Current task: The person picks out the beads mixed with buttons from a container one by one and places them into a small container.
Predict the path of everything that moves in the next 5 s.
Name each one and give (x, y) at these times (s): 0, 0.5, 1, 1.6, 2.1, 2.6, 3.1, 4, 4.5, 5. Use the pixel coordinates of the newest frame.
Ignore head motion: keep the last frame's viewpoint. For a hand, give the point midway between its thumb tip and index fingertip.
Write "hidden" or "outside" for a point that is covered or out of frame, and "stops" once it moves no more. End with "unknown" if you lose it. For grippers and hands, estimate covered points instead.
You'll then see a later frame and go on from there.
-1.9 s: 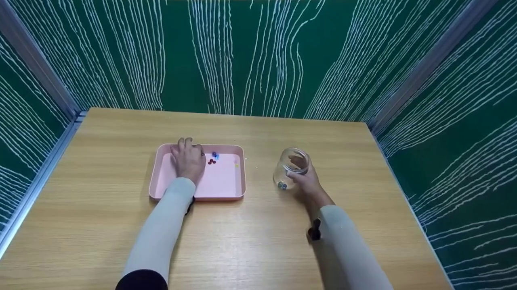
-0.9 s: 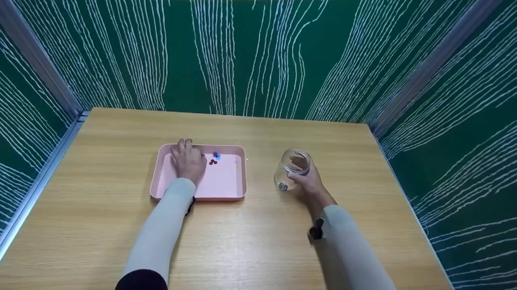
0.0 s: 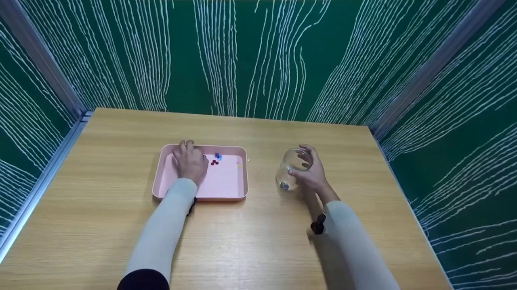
small pale bead: hidden hidden hidden (216, 159) (217, 161) (219, 161) (221, 159) (229, 159) (234, 160) (239, 161)
left hand: (213, 157) (214, 157) (215, 158) (226, 157) (226, 157) (228, 156) (230, 157) (240, 157) (245, 158) (249, 160)

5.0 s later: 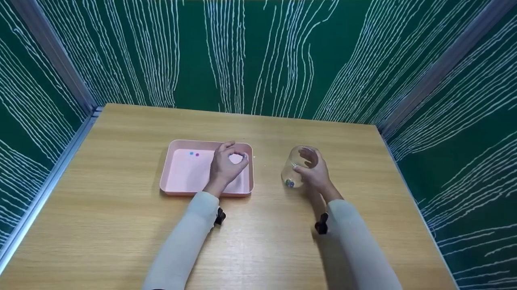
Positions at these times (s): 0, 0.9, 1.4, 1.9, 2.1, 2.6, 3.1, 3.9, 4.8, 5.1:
small pale bead: (246, 157) (258, 158) (265, 161) (275, 160) (278, 158) (284, 157) (291, 155) (295, 157) hidden hidden
left hand: (256, 156) (268, 158) (275, 160) (285, 159) (288, 158) (294, 156) (301, 154) (305, 157) (304, 156) (303, 153)

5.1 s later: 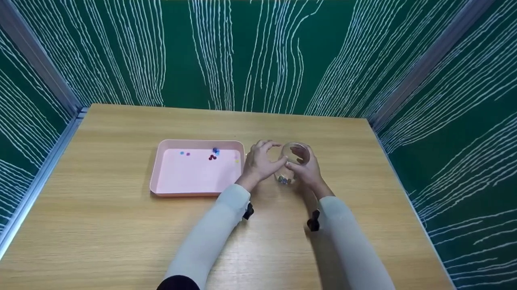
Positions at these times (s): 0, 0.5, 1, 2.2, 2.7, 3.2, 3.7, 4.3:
left hand: (294, 150) (287, 148) (278, 144) (248, 142) (234, 146) (227, 148) stops

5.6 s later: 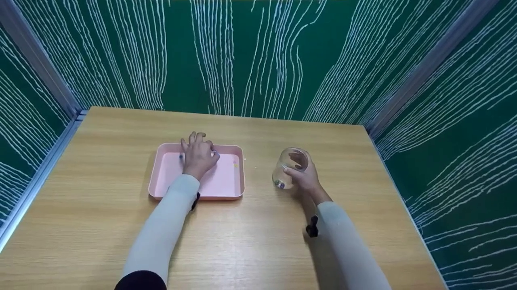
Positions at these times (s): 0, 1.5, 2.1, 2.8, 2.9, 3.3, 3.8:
small dark blue bead: (216, 153) (221, 149) (234, 149) (260, 156) (265, 157) (279, 159) (285, 160)
left hand: (225, 150) (232, 148) (244, 147) (269, 155) (274, 156) (289, 159) (294, 158)

